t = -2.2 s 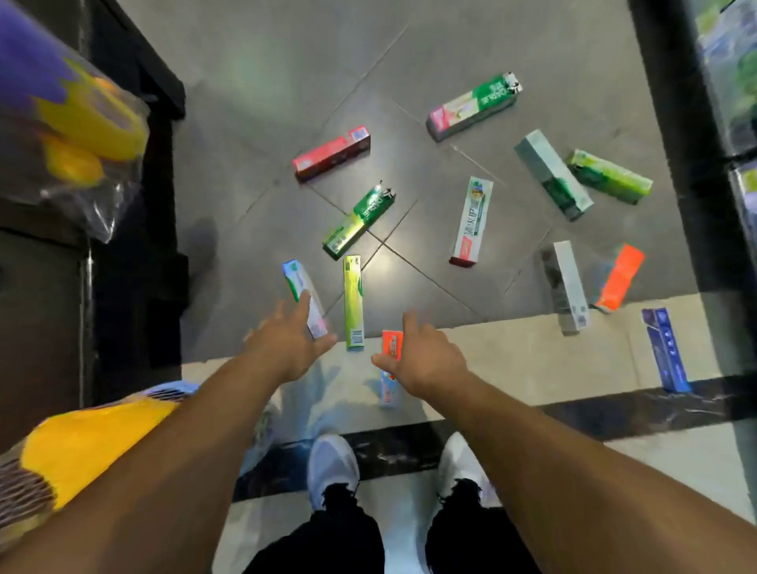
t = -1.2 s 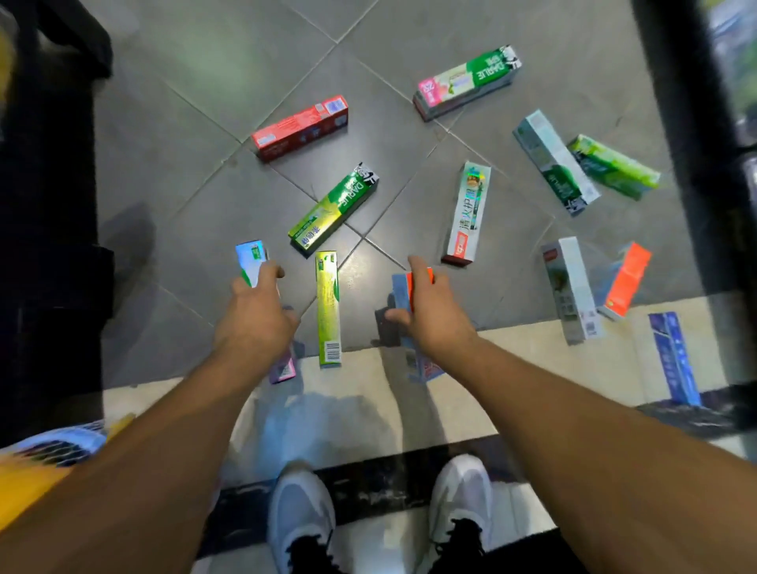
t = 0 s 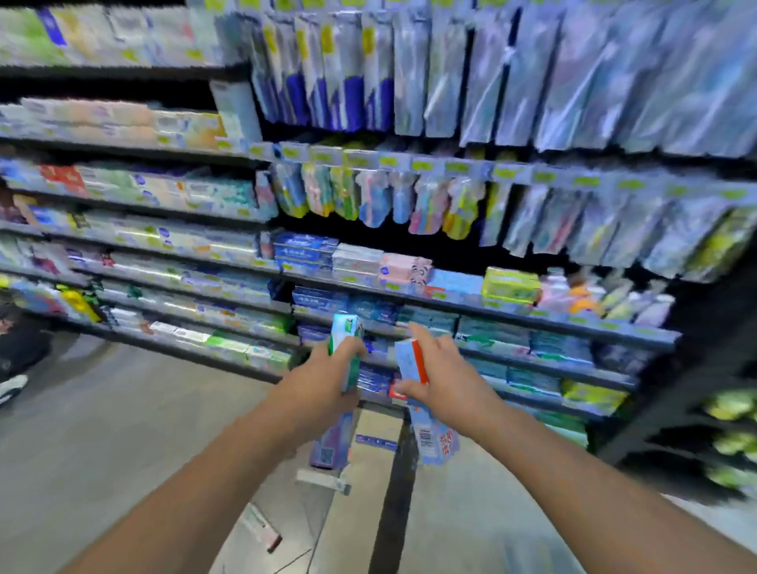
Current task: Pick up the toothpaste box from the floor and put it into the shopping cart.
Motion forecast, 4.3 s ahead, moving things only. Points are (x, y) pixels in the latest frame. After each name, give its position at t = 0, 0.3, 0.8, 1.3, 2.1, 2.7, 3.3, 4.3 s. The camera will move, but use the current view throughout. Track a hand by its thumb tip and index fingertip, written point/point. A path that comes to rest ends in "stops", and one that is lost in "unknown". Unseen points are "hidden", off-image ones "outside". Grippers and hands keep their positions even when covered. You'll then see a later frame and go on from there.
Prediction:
light blue and pink toothpaste box: (338, 391) (622, 370) outside outside outside outside outside outside
orange and light blue toothpaste box: (425, 400) (733, 424) outside outside outside outside outside outside
left hand: (358, 390)/(364, 355) (637, 378)/(655, 346) outside outside outside outside outside outside
right hand: (391, 382)/(410, 319) (695, 388)/(732, 333) outside outside outside outside outside outside

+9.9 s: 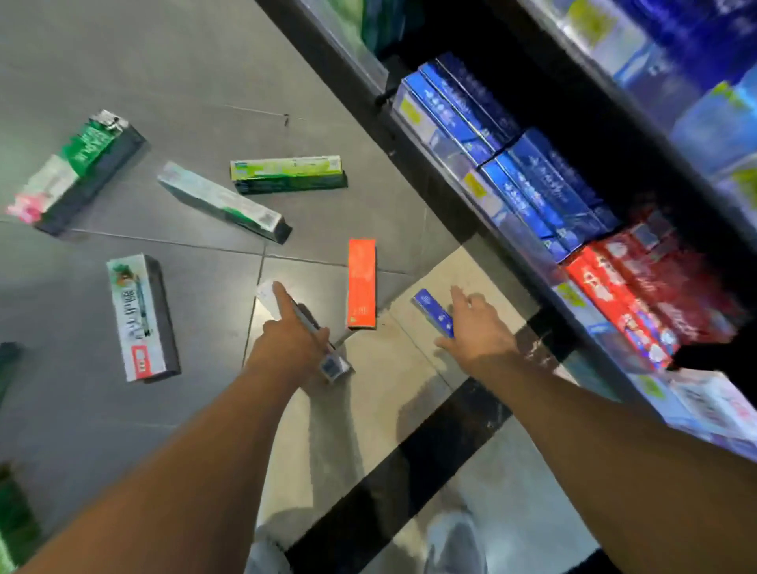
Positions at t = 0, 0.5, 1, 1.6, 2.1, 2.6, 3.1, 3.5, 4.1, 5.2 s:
dark blue toothpaste box: (450, 325) (442, 336) outside hidden hidden hidden hidden hidden hidden hidden
left hand: (325, 330)/(274, 283) (317, 334)/(307, 301) unknown
right hand: (434, 340)/(455, 290) (429, 345)/(444, 322) unknown

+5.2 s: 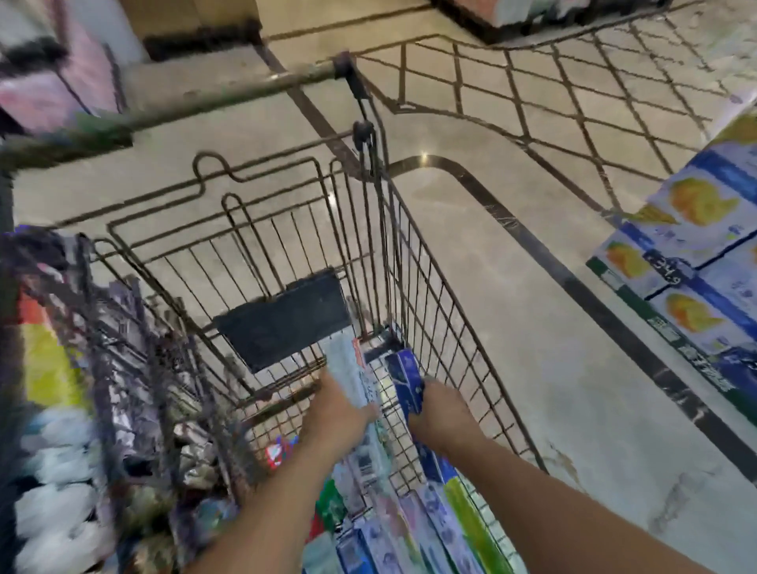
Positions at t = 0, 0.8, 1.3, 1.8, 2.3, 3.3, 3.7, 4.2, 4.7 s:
white toothpaste box with red logo: (357, 408) (364, 426) (368, 425) (368, 425) (368, 425) hidden hidden hidden hidden
dark blue toothpaste box: (420, 414) (382, 425) (386, 426) (386, 426) (386, 426) hidden hidden hidden hidden
left hand: (378, 404)/(336, 371) (375, 449)/(363, 431) (353, 463)/(314, 418) outside/(142, 514) unknown
right hand: (416, 414)/(416, 404) (379, 434)/(378, 423) (374, 448)/(407, 411) outside/(482, 426) unknown

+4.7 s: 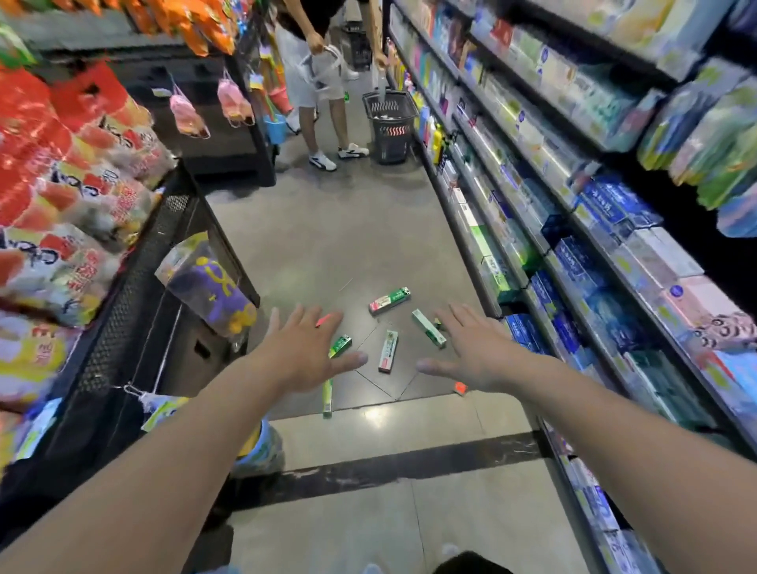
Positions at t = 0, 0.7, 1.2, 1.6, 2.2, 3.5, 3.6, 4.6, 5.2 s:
white toothpaste box with red logo: (388, 350) (388, 350) (388, 350) (388, 350) (390, 350) (511, 219) (541, 228) hidden hidden
orange and light blue toothpaste box: (461, 386) (461, 386) (461, 386) (461, 386) (465, 377) (568, 266) (600, 286) hidden hidden
left hand: (364, 354)/(340, 307) (424, 223)/(408, 205) (442, 247)/(437, 232) (418, 320)/(416, 303) (401, 353)/(400, 335) (515, 234)/(546, 213) (546, 244)/(584, 222) unknown
right hand: (414, 362)/(435, 306) (440, 228)/(452, 208) (460, 252)/(479, 240) (446, 327)/(465, 317) (447, 376)/(470, 365) (544, 258)/(602, 238) (574, 273)/(646, 255) unknown

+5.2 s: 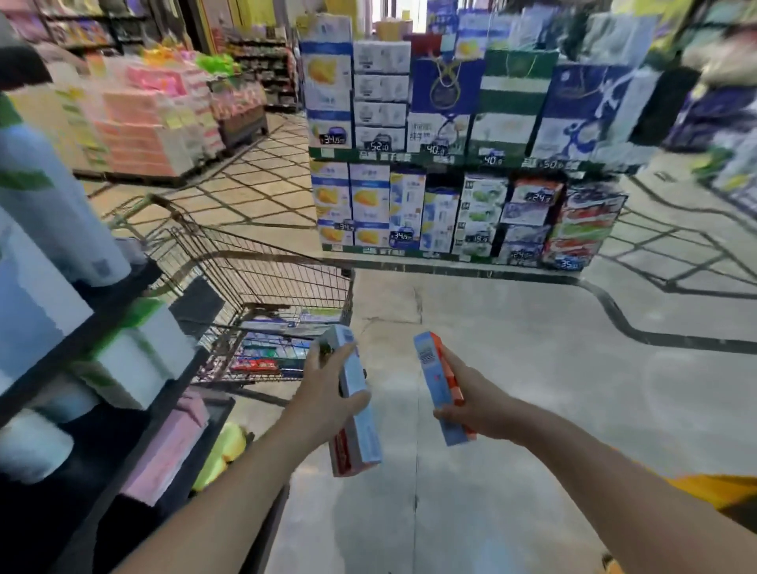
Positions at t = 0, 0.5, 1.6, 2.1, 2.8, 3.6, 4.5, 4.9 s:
white toothpaste box with red logo: (350, 400) (377, 291) (277, 287) (282, 306) (271, 312) (281, 318) (281, 318) hidden
orange and light blue toothpaste box: (444, 387) (423, 287) (295, 279) (284, 304) (270, 310) (282, 316) (282, 316) hidden
left hand: (369, 388)/(355, 340) (391, 278)/(378, 251) (282, 276)/(252, 270) (276, 297)/(277, 297) (275, 310)/(263, 310) (263, 290)/(244, 300) (287, 259)/(240, 275) (405, 386)/(342, 477)
right hand: (428, 411)/(427, 343) (417, 292)/(414, 252) (297, 274)/(289, 268) (281, 303)/(281, 303) (271, 304)/(267, 307) (264, 283)/(260, 280) (289, 244)/(246, 240) (376, 361)/(297, 369)

